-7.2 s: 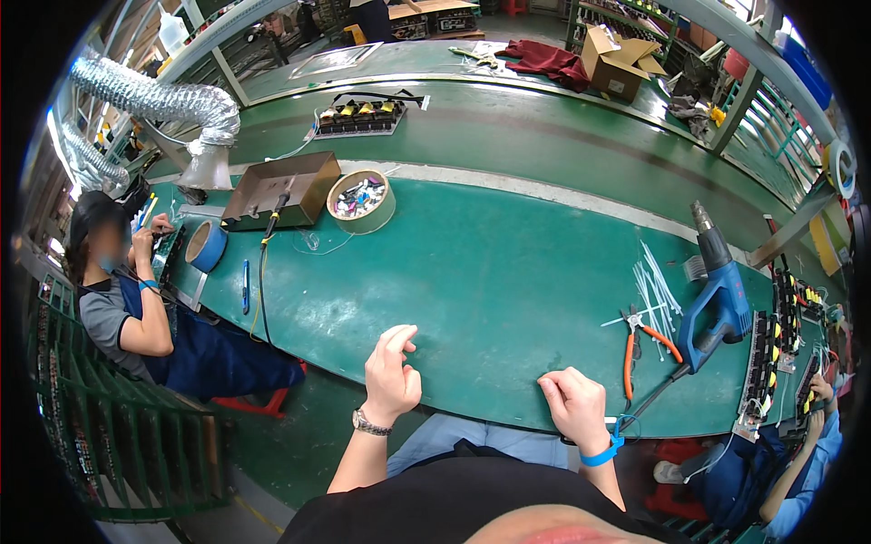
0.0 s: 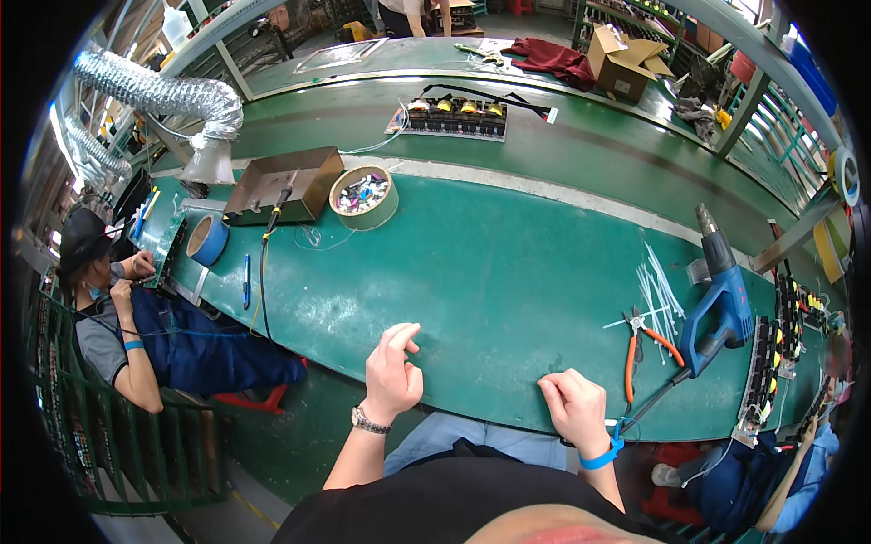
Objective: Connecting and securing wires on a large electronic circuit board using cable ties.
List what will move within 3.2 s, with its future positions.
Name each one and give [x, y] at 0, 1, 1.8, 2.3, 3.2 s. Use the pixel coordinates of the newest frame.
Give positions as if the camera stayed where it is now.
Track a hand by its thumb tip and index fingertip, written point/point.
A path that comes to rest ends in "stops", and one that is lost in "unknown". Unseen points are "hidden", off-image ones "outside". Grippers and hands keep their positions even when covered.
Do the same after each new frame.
circuit board with yellow transformers and cables: [455, 118] [455, 118] [479, 122] [491, 130] [528, 278]
left hand: [405, 363]/[415, 326] [457, 258]/[479, 227] [488, 137]/[491, 122] [500, 139]/[502, 131] [472, 279]/[491, 282]
right hand: [543, 382]/[547, 385] [541, 383]/[545, 387] [536, 385]/[541, 387] [538, 388]/[543, 390] [552, 400]/[554, 402]

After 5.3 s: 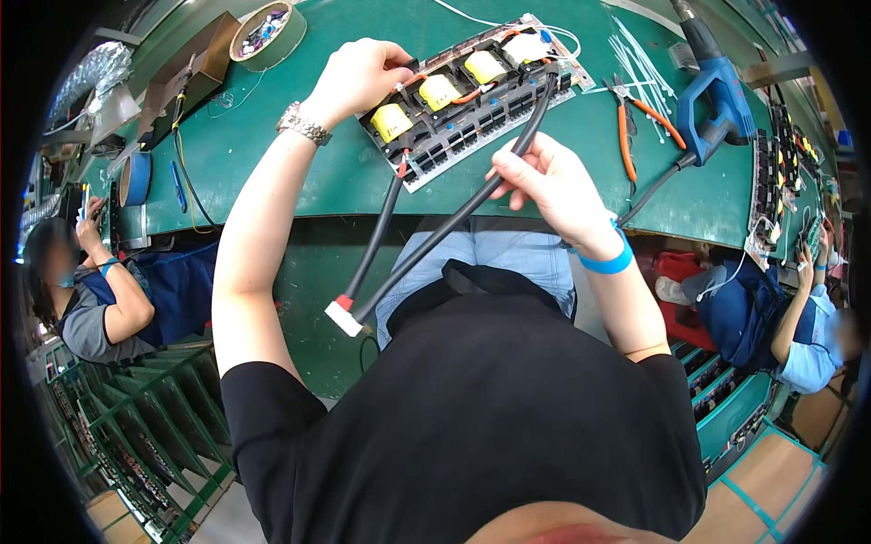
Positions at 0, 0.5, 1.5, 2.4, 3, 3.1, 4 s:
circuit board with yellow transformers and cables: [472, 103] [490, 112] [490, 115] [464, 101] [467, 106] [467, 103] [473, 110]
left hand: [406, 74]/[404, 64] [441, 64]/[447, 56] [374, 152]/[373, 122] [368, 80]/[372, 68] [404, 78]/[404, 71] [403, 76]/[408, 65] [493, 64]/[491, 54]
right hand: [500, 154]/[498, 158] [475, 175]/[467, 175] [591, 148]/[602, 126] [579, 131]/[582, 114] [568, 165]/[565, 156] [569, 162]/[567, 154] [560, 162]/[559, 154]

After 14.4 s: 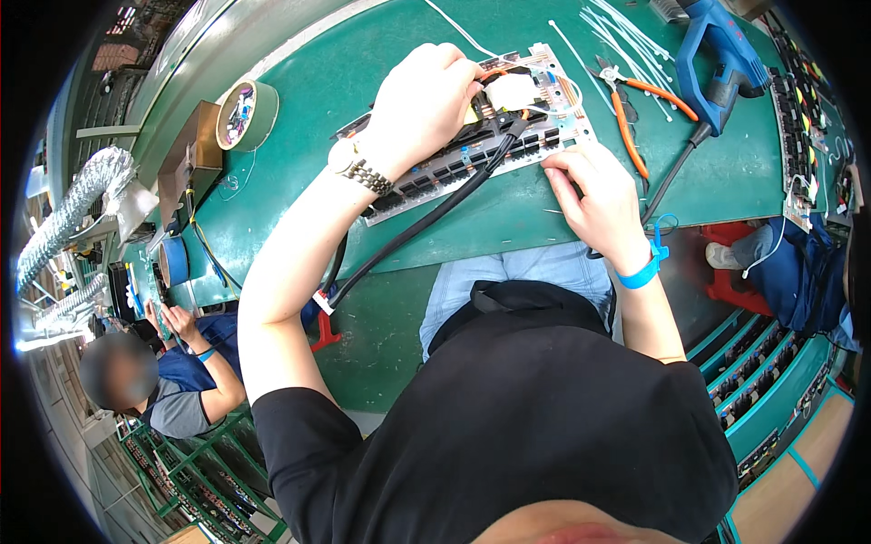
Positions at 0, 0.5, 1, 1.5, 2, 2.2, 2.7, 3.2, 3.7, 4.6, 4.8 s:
metal tweezers: [557, 211] [557, 211] [557, 211] [557, 211] [557, 211] [557, 211] [557, 211] [576, 104] [503, 80] [486, 75] [496, 77]
left hand: [481, 89]/[475, 74] [463, 85]/[458, 76] [452, 84]/[448, 75] [454, 84]/[449, 80] [451, 86]/[449, 79] [458, 79]/[453, 75] [464, 82]/[463, 77] [461, 85]/[464, 78] [460, 85]/[464, 73] [468, 84]/[466, 74] [464, 84]/[460, 79]
right hand: [553, 172]/[552, 165] [552, 173]/[551, 165] [564, 172]/[562, 162] [486, 63]/[484, 58] [476, 79]/[488, 68] [477, 70]/[486, 58] [599, 227]/[608, 200] [609, 126]/[601, 113] [529, 75]/[530, 67] [524, 80]/[519, 67] [541, 76]/[519, 61]

